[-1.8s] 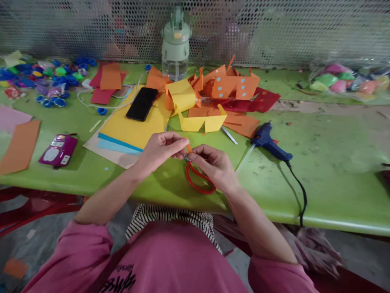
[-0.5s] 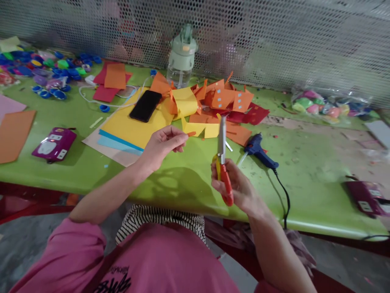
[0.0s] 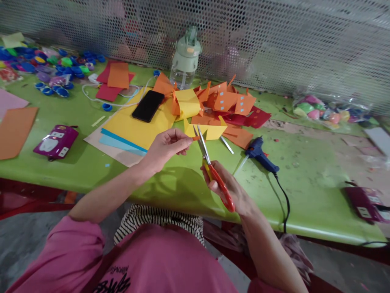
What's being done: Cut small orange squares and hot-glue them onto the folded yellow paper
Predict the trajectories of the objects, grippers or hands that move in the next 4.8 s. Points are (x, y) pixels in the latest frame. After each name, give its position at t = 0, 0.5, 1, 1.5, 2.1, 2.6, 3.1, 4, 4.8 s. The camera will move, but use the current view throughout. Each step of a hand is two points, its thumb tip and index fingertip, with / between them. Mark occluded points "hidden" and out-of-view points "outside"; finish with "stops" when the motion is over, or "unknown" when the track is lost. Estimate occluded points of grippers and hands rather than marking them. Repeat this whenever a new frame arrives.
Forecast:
red and yellow scissors: (210, 167) (210, 167) (210, 169) (211, 168) (194, 178) stops
small orange paper piece: (194, 138) (195, 139) (195, 140) (195, 137) (201, 152) (204, 145) (197, 156) (198, 152) (199, 153)
left hand: (194, 140)/(185, 142) (195, 141)/(186, 143) (195, 141)/(187, 144) (195, 140)/(185, 142) (201, 156)/(195, 156) (200, 147)/(196, 145) (197, 152)/(191, 152) (201, 157)/(196, 154) (200, 158)/(198, 157)
right hand: (205, 179)/(206, 177) (206, 180)/(205, 177) (206, 181)/(204, 177) (203, 179)/(209, 177) (202, 152)/(201, 155) (209, 147)/(209, 153) (205, 157)/(199, 156) (197, 153)/(200, 152) (199, 155)/(197, 150)

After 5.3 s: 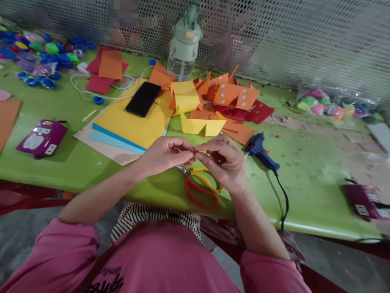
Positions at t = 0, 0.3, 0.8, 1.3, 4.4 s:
small orange paper piece: (196, 151) (196, 151) (197, 154) (197, 149) (193, 143)
left hand: (197, 156)/(194, 155) (195, 155)/(194, 155) (197, 152)/(195, 156) (195, 149)/(196, 152) (195, 143)/(189, 145)

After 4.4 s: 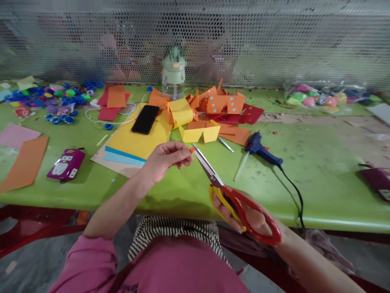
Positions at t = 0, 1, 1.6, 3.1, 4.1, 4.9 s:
red and yellow scissors: hidden (224, 199) (225, 205) (228, 206) (202, 178) (202, 178)
small orange paper piece: (191, 151) (188, 150) (189, 159) (189, 156) (197, 156) (199, 167)
left hand: (193, 150)/(188, 153) (187, 151)/(185, 152) (188, 159)/(186, 157) (190, 155)/(185, 157) (197, 157)/(194, 159) (203, 173)/(203, 162)

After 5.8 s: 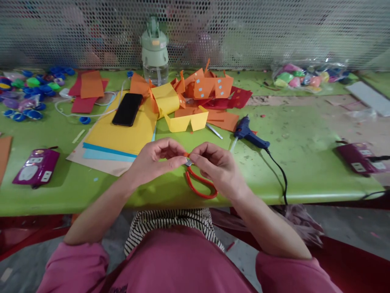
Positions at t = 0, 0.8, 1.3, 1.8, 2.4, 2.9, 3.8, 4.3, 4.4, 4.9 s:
small orange paper piece: (187, 155) (184, 154) (185, 157) (183, 147) (183, 155) (185, 155) (185, 156) (186, 154) (186, 156) (183, 155)
left hand: (188, 159)/(185, 154) (184, 153)/(178, 155) (186, 158)/(180, 159) (184, 151)/(178, 149) (184, 157)/(180, 157) (185, 155)/(182, 156) (183, 157)/(183, 160) (182, 155)/(184, 156) (181, 157)/(184, 158) (180, 156)/(180, 155)
right hand: (189, 154)/(192, 159) (186, 157)/(185, 154) (186, 157)/(189, 162) (183, 151)/(186, 157) (194, 157)/(184, 162) (190, 157)/(186, 158) (188, 155)/(190, 157) (189, 155)/(190, 159) (191, 157)/(191, 160) (189, 157)/(192, 155)

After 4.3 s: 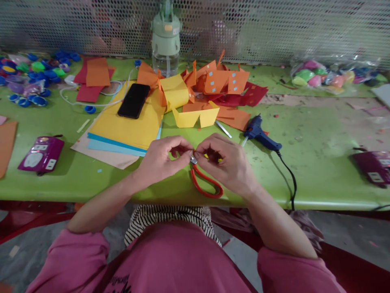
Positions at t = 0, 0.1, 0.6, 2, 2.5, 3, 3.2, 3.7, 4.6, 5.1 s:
red and yellow scissors: (197, 167) (197, 167) (197, 167) (214, 173) (214, 174) (215, 176) (216, 177) (222, 180) (201, 169) (201, 169)
small orange paper piece: (194, 152) (194, 154) (190, 152) (174, 126) (174, 128) (174, 130) (176, 130) (183, 135) (193, 146) (195, 145)
left hand: (190, 153)/(192, 153) (189, 155)/(192, 155) (187, 153)/(187, 152) (174, 127)/(171, 127) (174, 128)/(172, 129) (173, 127)/(173, 130) (176, 129)/(173, 131) (180, 135)/(178, 135) (190, 148)/(191, 147) (193, 148)/(190, 146)
right hand: (197, 153)/(199, 157) (199, 155)/(199, 158) (197, 155)/(199, 153) (234, 195)/(194, 182) (238, 198)/(195, 181) unknown

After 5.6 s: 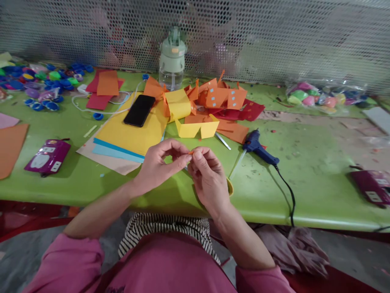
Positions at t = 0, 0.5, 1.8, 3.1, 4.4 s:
small orange paper piece: (191, 153) (192, 160) (199, 146) hidden hidden
folded yellow paper with notch: (198, 129) (198, 129) (198, 129) (202, 132) (209, 137)
blue hot glue gun: (257, 147) (257, 147) (257, 147) (257, 147) (221, 148)
left hand: (192, 156)/(186, 155) (192, 161)/(189, 161) (168, 123)/(170, 117) (188, 129)/(183, 135) (192, 140)/(192, 133)
right hand: (194, 150)/(191, 156) (194, 158)/(195, 161) (188, 146)/(187, 148) (210, 148)/(209, 151) (213, 153)/(213, 159)

